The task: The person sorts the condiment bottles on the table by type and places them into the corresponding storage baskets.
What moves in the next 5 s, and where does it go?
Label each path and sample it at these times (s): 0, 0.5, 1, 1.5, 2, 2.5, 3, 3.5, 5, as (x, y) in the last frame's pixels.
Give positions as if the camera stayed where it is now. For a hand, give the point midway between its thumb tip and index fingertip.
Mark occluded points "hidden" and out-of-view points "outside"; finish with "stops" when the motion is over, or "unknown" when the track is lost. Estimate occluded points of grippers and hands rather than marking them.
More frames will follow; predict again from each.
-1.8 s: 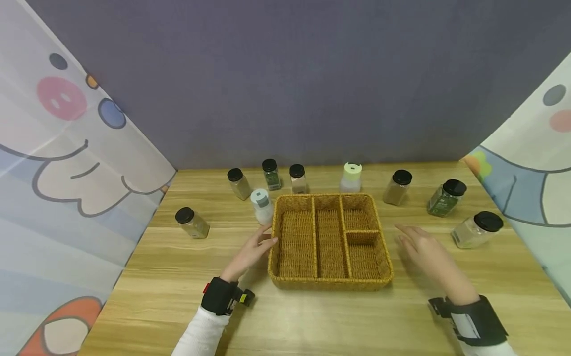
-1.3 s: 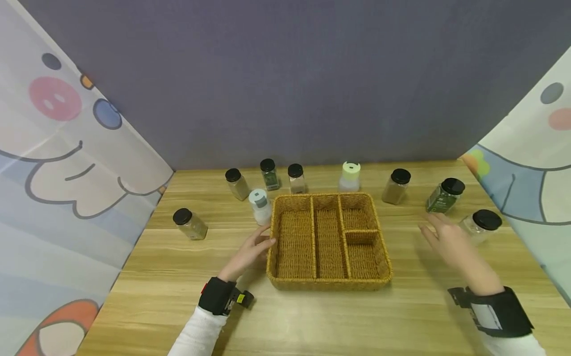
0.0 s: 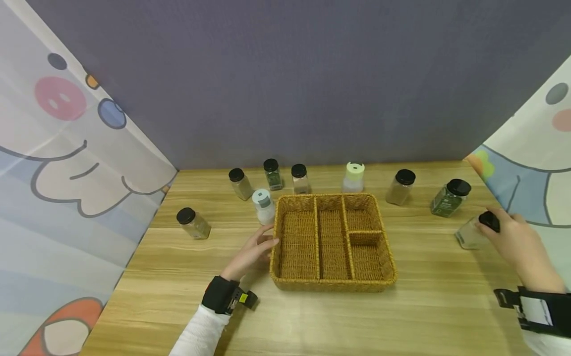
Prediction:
black-lidded jar of pale powder: (476, 230) (471, 228) (455, 216) (430, 203) (409, 194) (392, 191) (376, 193) (369, 196) (361, 206)
right hand: (492, 216) (487, 215) (465, 204) (437, 191) (414, 181) (395, 179) (378, 184) (369, 189) (363, 202)

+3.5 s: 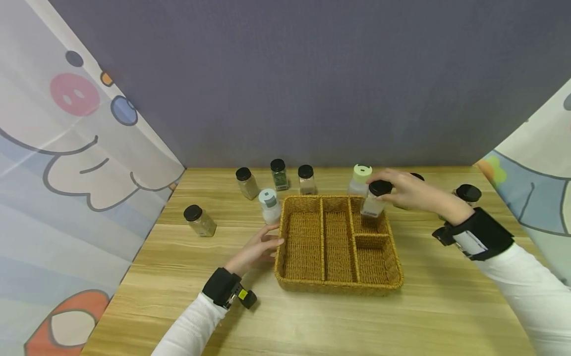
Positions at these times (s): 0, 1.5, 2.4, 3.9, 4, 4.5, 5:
black-lidded jar of pale powder: (376, 199) (367, 208) stops
black-lidded jar of brown spice: (414, 180) (414, 180) (414, 180) (414, 180) (414, 180) (414, 180) (407, 190)
right hand: (376, 192) (369, 204) (367, 207) (391, 179) (394, 177) (406, 173) (412, 176)

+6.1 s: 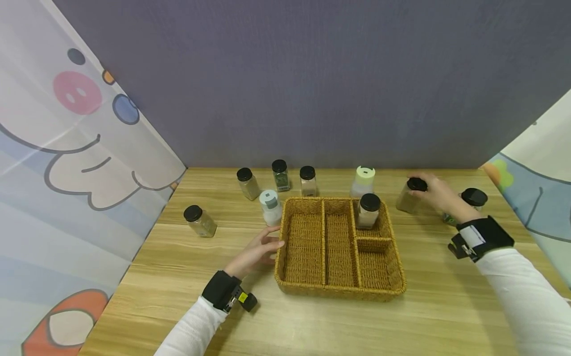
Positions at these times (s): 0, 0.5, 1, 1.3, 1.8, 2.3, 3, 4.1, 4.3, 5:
black-lidded jar of brown spice: (410, 194) (409, 193) (407, 187) (407, 184) (403, 179) (392, 173) (373, 172) (350, 183) (349, 186) (342, 196)

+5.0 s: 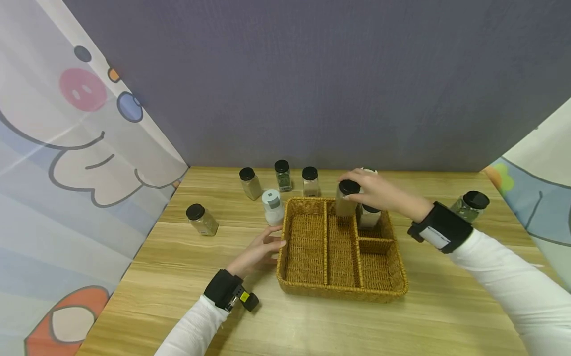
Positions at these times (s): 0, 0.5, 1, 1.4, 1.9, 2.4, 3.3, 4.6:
black-lidded jar of brown spice: (347, 198) (344, 203) (342, 208) (342, 210) (341, 214) stops
right hand: (343, 191) (341, 198) (339, 203) (339, 207) (338, 210) (336, 213) (335, 214) (359, 198)

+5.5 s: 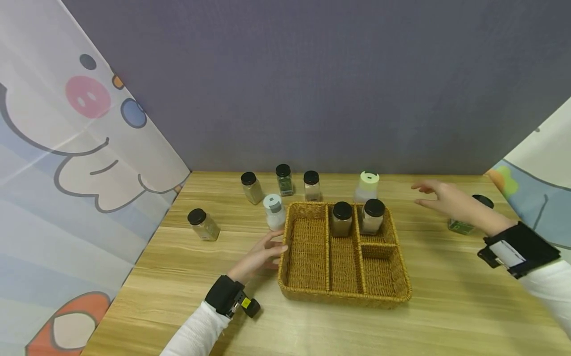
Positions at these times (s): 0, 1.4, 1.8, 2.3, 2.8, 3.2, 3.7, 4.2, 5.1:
large black-lidded jar of green herbs: (464, 221) (467, 215) (466, 216) (466, 216) (465, 216) (464, 213) (457, 209) (451, 206) (432, 206)
right hand: (419, 194) (471, 201) (474, 205) (474, 205) (474, 206) (472, 202) (464, 199) (455, 196) (436, 198)

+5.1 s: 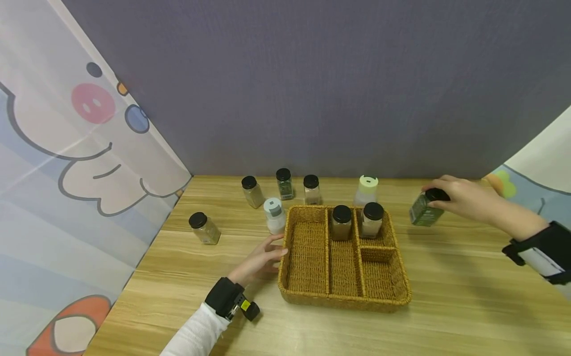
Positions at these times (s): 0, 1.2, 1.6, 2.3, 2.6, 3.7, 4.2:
large black-lidded jar of green herbs: (428, 208) (405, 214) (399, 218) (393, 229) (389, 234) (387, 248) (386, 253)
right hand: (434, 200) (408, 207) (402, 210) (391, 223) (392, 228) (387, 244) (386, 249)

